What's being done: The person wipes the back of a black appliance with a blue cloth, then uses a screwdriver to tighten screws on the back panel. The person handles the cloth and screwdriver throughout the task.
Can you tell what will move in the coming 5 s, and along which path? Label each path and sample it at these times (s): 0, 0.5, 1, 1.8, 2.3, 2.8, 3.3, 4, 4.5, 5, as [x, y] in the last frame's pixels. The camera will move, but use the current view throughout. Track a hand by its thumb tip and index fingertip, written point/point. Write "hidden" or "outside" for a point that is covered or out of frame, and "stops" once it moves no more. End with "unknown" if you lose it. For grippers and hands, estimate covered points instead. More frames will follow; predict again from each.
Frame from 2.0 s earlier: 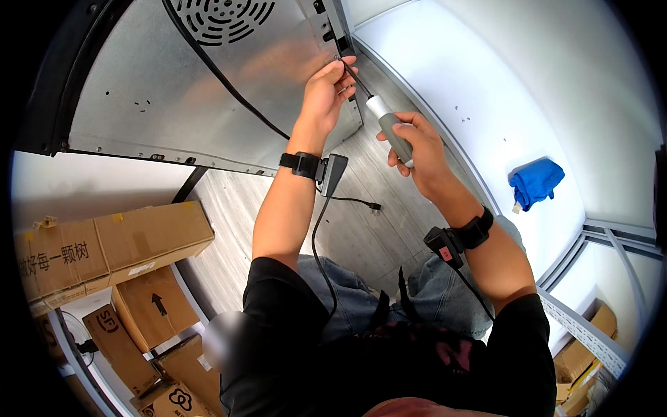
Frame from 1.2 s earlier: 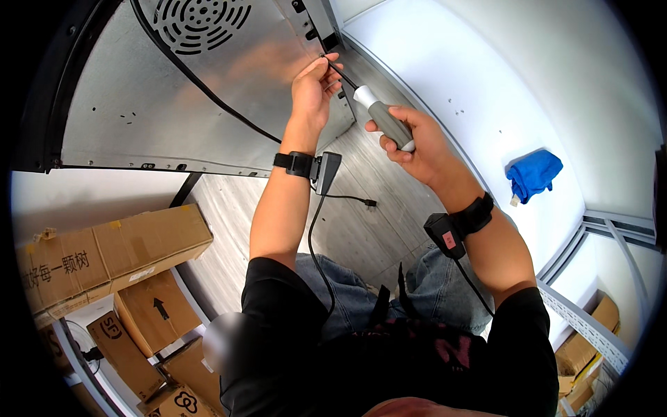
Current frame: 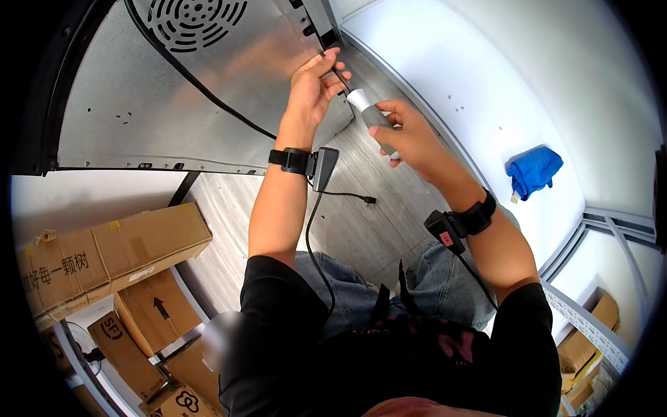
left hand: [330, 57]/[338, 51] [334, 57]/[339, 51] [333, 57]/[339, 51] [333, 59]/[339, 54] [323, 57]/[338, 52] [322, 57]/[336, 53] [331, 56]/[340, 57] [330, 58]/[341, 58] [330, 59]/[341, 58] [318, 51]/[335, 54]
right hand: [374, 126]/[376, 113] [378, 121]/[375, 119] [387, 114]/[371, 117] [370, 129]/[367, 125] [373, 124]/[371, 124] [377, 122]/[373, 124] [372, 123]/[372, 119] [365, 132]/[366, 130] [364, 134]/[369, 128] [364, 145]/[374, 130]

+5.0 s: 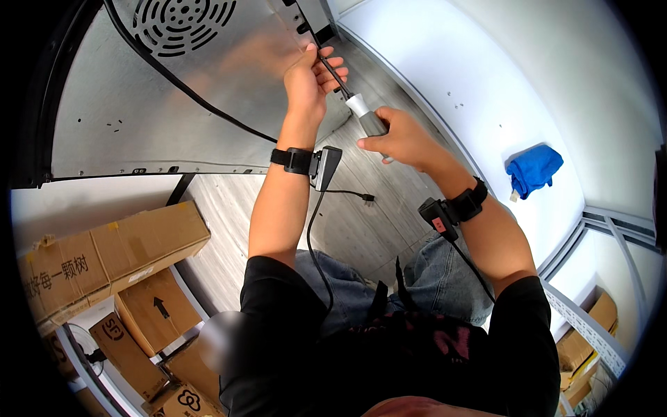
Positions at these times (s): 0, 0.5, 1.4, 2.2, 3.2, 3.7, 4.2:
gray-handled screwdriver: [363, 112] [370, 107] [499, 123] [495, 106] [167, 195] [157, 224] [158, 223]
left hand: [312, 48]/[331, 51] [314, 51]/[332, 52] [439, 99]/[439, 101] [450, 116]/[451, 110] [114, 146]/[130, 124] [112, 152]/[124, 141] [112, 150]/[125, 139]
right hand: [361, 145]/[371, 128] [368, 131]/[378, 118] [496, 137]/[502, 131] [492, 123]/[497, 112] [180, 248]/[179, 198] [172, 275]/[170, 243] [169, 271]/[173, 241]

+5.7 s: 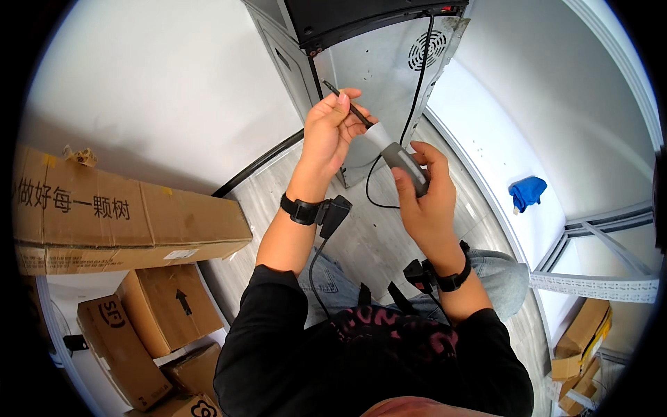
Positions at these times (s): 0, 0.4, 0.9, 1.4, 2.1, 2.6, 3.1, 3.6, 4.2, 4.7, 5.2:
gray-handled screwdriver: [386, 145] [386, 144] [383, 152] [377, 153] [394, 154] [429, 151] [537, 131] [508, 155] [508, 160] [523, 128] [390, 177]
left hand: [344, 89]/[358, 98] [341, 92]/[354, 102] [342, 95]/[356, 100] [339, 94]/[351, 93] [319, 79]/[341, 80] [358, 102]/[374, 108] [465, 152]/[472, 158] [471, 153]/[471, 152] [465, 155]/[467, 149] [450, 147]/[453, 140] [341, 121]/[361, 119]
right hand: [394, 179]/[412, 151] [393, 187]/[416, 154] [388, 181]/[401, 154] [380, 186]/[393, 159] [400, 181]/[405, 162] [436, 176]/[439, 158] [543, 146]/[536, 145] [513, 162]/[509, 162] [512, 169]/[509, 166] [537, 143]/[526, 130] [408, 192]/[402, 178]

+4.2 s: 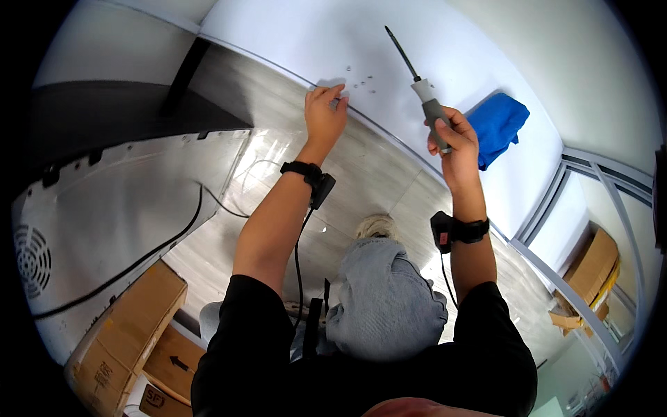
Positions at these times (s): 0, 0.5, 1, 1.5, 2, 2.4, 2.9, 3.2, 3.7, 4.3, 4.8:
gray-handled screwdriver: [427, 99] [198, 375] [157, 350] [150, 348] [148, 348] [146, 347] [151, 335] stops
left hand: [345, 99]/[345, 86] [198, 246]/[198, 226] [100, 307]/[102, 296] [99, 301]/[100, 295] [96, 304]/[99, 297] [99, 304]/[107, 302] [105, 307]/[112, 303] [106, 308]/[115, 305] [108, 308]/[119, 304] [110, 310]/[122, 315] [110, 311]/[117, 306]
right hand: [438, 119]/[433, 110] outside/[231, 361] [175, 369]/[164, 349] [165, 370]/[159, 350] [162, 369]/[157, 350] [172, 363]/[145, 363] [170, 349]/[158, 331] [165, 356]/[157, 327] stops

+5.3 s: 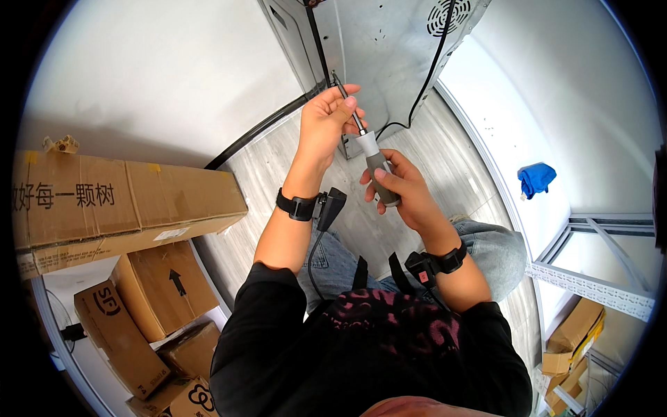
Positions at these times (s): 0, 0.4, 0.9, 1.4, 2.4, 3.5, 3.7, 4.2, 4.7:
gray-handled screwdriver: [372, 151] [378, 151] [411, 167] [524, 145] [514, 178] [507, 145] [490, 120] [436, 147] [394, 153]
left hand: [354, 96]/[358, 89] [352, 97]/[351, 80] [354, 89]/[371, 87] [471, 94]/[475, 97] [474, 128]/[473, 129] [463, 132]/[464, 129] [441, 118]/[443, 109] [366, 111]/[385, 110] [346, 103]/[354, 96]
right hand: [375, 172]/[370, 157] [378, 177]/[383, 153] [415, 189]/[417, 166] [534, 157]/[526, 149] [520, 181]/[513, 177] [514, 151]/[506, 144] [502, 126]/[490, 118] [458, 168]/[447, 143] [402, 180]/[405, 154]

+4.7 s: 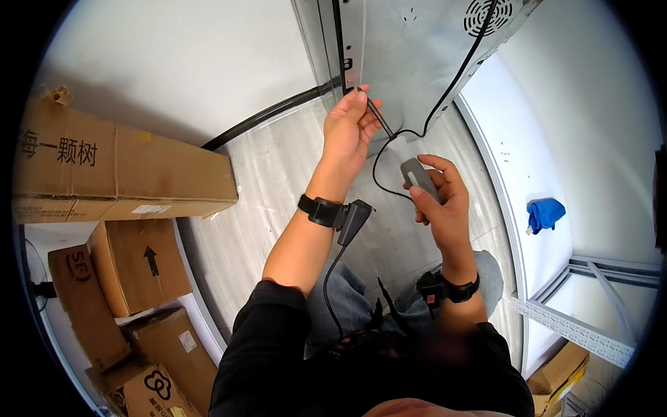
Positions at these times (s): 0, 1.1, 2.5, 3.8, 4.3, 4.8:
gray-handled screwdriver: [406, 158] [393, 155] [390, 152] [384, 156] [381, 162] [381, 163]
left hand: [359, 94]/[369, 88] [352, 91]/[357, 82] [363, 97]/[370, 98] [373, 110]/[378, 113] [366, 108]/[372, 106] [369, 103]/[371, 99]
right hand: [412, 190]/[419, 161] [412, 177]/[405, 160] [395, 186]/[411, 152] [388, 189]/[396, 157] [385, 187]/[387, 160] [382, 188]/[387, 158]

